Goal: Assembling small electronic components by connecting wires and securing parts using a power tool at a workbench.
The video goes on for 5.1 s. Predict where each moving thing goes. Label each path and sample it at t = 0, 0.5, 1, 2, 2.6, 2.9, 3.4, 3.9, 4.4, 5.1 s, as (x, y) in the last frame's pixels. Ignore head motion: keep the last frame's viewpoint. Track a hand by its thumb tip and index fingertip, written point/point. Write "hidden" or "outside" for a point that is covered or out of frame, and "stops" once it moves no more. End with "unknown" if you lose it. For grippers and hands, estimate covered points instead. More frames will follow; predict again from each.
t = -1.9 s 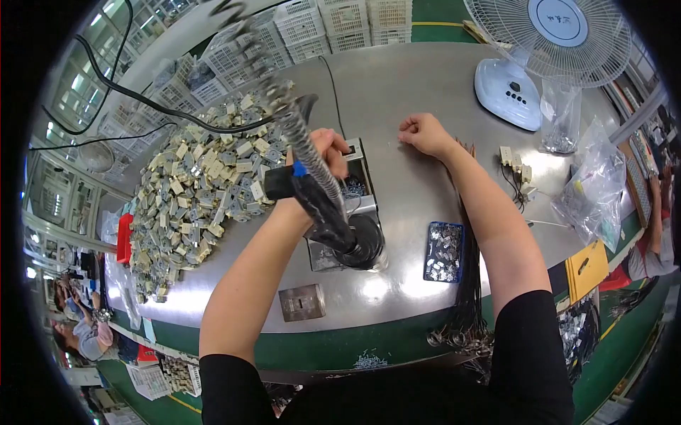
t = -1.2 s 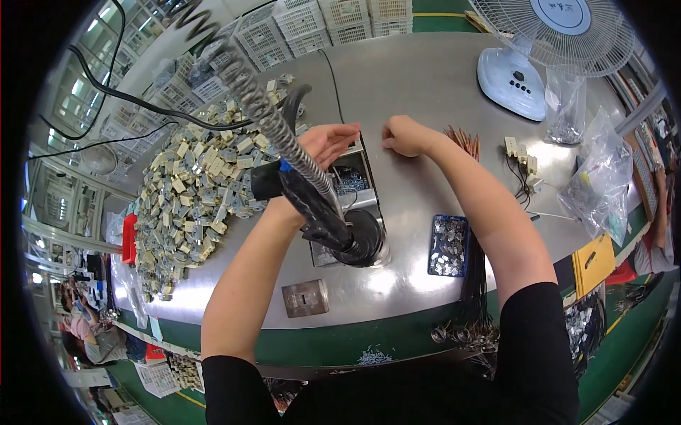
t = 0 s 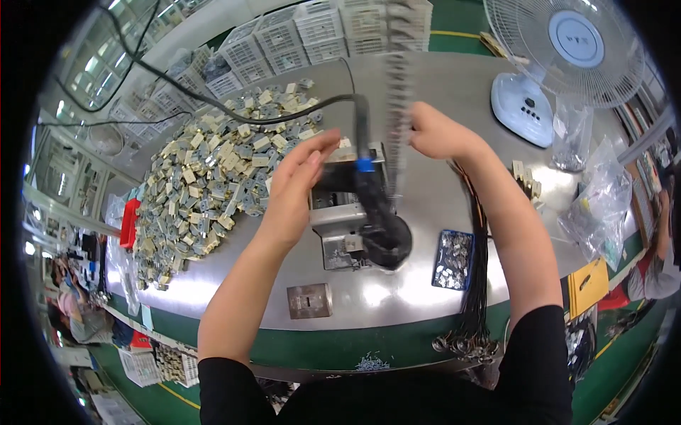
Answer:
square metal fixture block: (310, 302) (310, 302) (314, 299) (350, 306) stops
blue tray of metal clips: (453, 259) (453, 259) (453, 263) (396, 294) (396, 294) (396, 294) (396, 294) (387, 290) stops
bundle of black wires with metal caps: (478, 260) (478, 260) (478, 260) (478, 260) (464, 280) (443, 285) (439, 285) (436, 278) stops
left hand: (315, 149)/(334, 133) (267, 267)/(274, 250) (322, 317)/(308, 283) (343, 333)/(328, 308) (363, 368)/(361, 357) (382, 368)/(382, 356) (356, 282)/(309, 242) (344, 254)/(313, 212) (410, 366)/(402, 347) (389, 371)/(388, 344)
right hand: (397, 141)/(394, 141) (364, 183)/(356, 174) (457, 293)/(451, 227) (487, 252)/(489, 255) (459, 302)/(474, 285) (442, 301)/(459, 290) (411, 328)/(423, 268) (400, 319)/(412, 264) (463, 292)/(464, 303) (577, 222)/(582, 218)

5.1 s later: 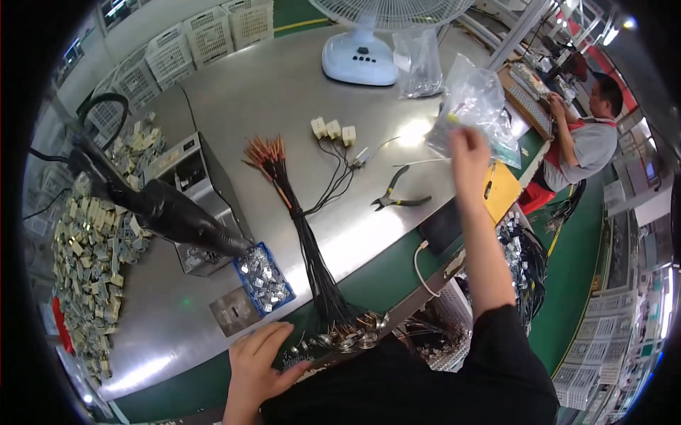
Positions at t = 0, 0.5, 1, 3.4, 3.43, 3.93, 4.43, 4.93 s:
clear plastic bag of springs: (470, 112) (482, 104) (213, 320) (164, 380) (162, 381) (165, 388) (163, 391) (141, 384)
handful of small springs: hidden hidden hidden hidden hidden (153, 285) (164, 268) (165, 268)
left hand: (310, 362)/(291, 334) (309, 366)/(300, 344) (302, 372)/(317, 354) (174, 403)/(175, 377) (173, 406)/(173, 379) outside/(168, 410) outside/(166, 412) outside/(152, 393)
right hand: (449, 133)/(455, 129) (517, 104)/(510, 110) outside (133, 389)/(137, 376) (128, 380)/(132, 369) (155, 288)/(155, 278) (150, 245)/(150, 243) (208, 419)/(151, 361)

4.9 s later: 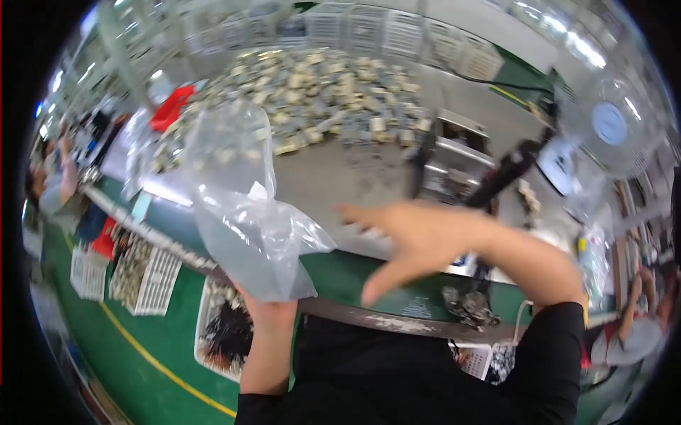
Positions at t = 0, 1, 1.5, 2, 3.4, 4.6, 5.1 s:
clear plastic bag of springs: (250, 212) (594, 256) (588, 248) stops
black wire with round metal cap: hidden hidden hidden hidden hidden (470, 282) (427, 293)
left hand: (224, 262)/(247, 229) (400, 259)/(398, 250) (452, 309)/(454, 289) (463, 301)/(465, 281) (444, 294)/(452, 285) (474, 307)/(474, 275) (430, 300)/(428, 289)
right hand: (367, 285)/(346, 205) (606, 265)/(608, 265) (485, 259)/(490, 272) (504, 266)/(501, 271) (485, 275)/(483, 269) (491, 266)/(499, 261) (453, 277)/(464, 270)

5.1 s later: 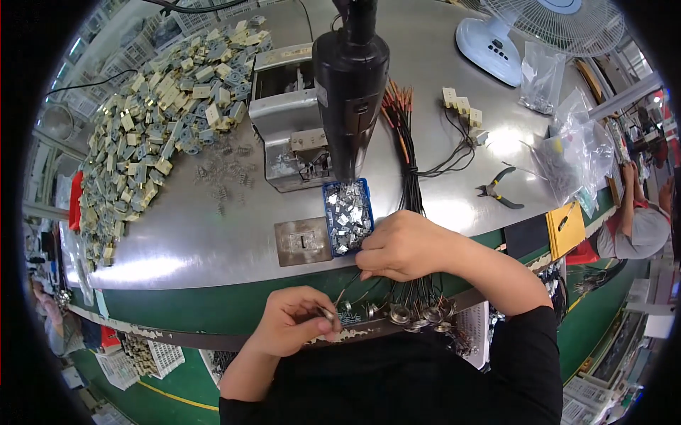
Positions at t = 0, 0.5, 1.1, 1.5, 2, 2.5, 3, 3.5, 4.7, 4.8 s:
black wire with round metal cap: (328, 314) (300, 276) (316, 253) (316, 272) (315, 265) (307, 247) (321, 250) (316, 241) (327, 236) (334, 238)
left hand: (332, 325)/(329, 307) (311, 287)/(303, 275) (313, 258)/(333, 241) (316, 287)/(328, 258) (332, 287)/(309, 266) (302, 243)/(301, 235) (321, 258)/(331, 247) (322, 248)/(323, 231) (333, 243)/(335, 232) (324, 244)/(323, 229)
right hand: (364, 275)/(378, 261) (336, 265)/(331, 259) (338, 254)/(338, 245) (336, 266)/(344, 257) (329, 262)/(333, 259) (332, 251)/(319, 237) (348, 251)/(329, 236) (343, 256)/(323, 238) (357, 243)/(332, 224) (360, 245)/(336, 222)

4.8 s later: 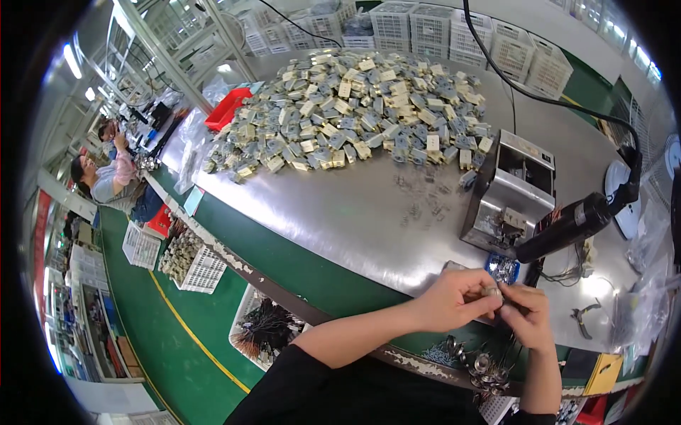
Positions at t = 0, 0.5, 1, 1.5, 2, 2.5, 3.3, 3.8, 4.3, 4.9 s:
black wire with round metal cap: (492, 293) (467, 312) (482, 310) (484, 316) (477, 323) (472, 322) (472, 330) (496, 279) (474, 266) (469, 252)
grey and cream thermostat body: hidden (324, 159) (328, 173) (420, 251) (460, 286) stops
left hand: (487, 294)/(490, 284) (338, 167)/(330, 149) (336, 181)/(321, 158) (419, 264)/(428, 227) (451, 297)/(472, 277) (456, 295)/(466, 281) (427, 237)/(423, 231) (446, 275)/(447, 269) (454, 280)/(457, 266) (436, 248)/(442, 242)
right hand: (502, 307)/(497, 284) (500, 307)/(502, 301) (501, 302)/(503, 297) (503, 300)/(506, 294) (502, 302)/(505, 294) (498, 303)/(501, 298) (489, 332)/(490, 328) (491, 304)/(498, 299) (470, 282)/(472, 278) (471, 263)/(474, 254)

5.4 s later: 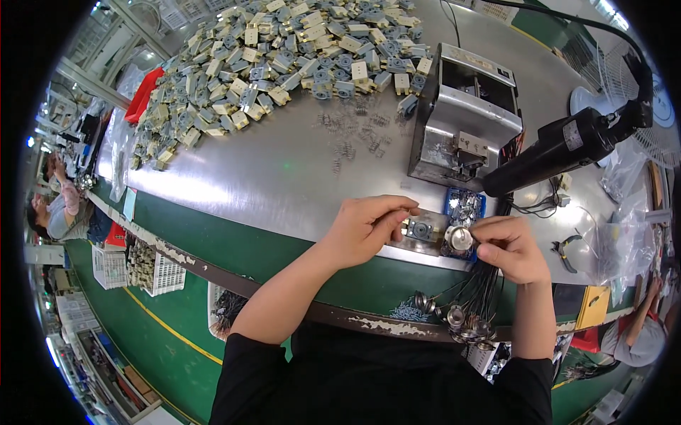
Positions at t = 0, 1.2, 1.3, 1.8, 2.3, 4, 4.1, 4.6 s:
black hanging electric screwdriver: (555, 151) (555, 151) (555, 151) (555, 151) (555, 151) (555, 151) (555, 151) (566, 112)
black wire with round metal cap: (460, 239) (426, 222) (426, 225) (424, 231) (422, 231) stops
grey and cream thermostat body: (418, 228) (412, 226) (407, 222) (406, 225) (404, 228) stops
left hand: (402, 219)/(413, 206) (421, 242)/(428, 212) (423, 238)/(430, 212) (421, 245)/(427, 221) (420, 245)/(426, 224) stops
right hand: (476, 249)/(467, 241) (446, 230)/(442, 226) (443, 233)/(440, 229) (444, 235)/(444, 228) (451, 231)/(447, 225) (451, 237)/(464, 224) (574, 225)/(584, 186) (620, 133)/(541, 64)

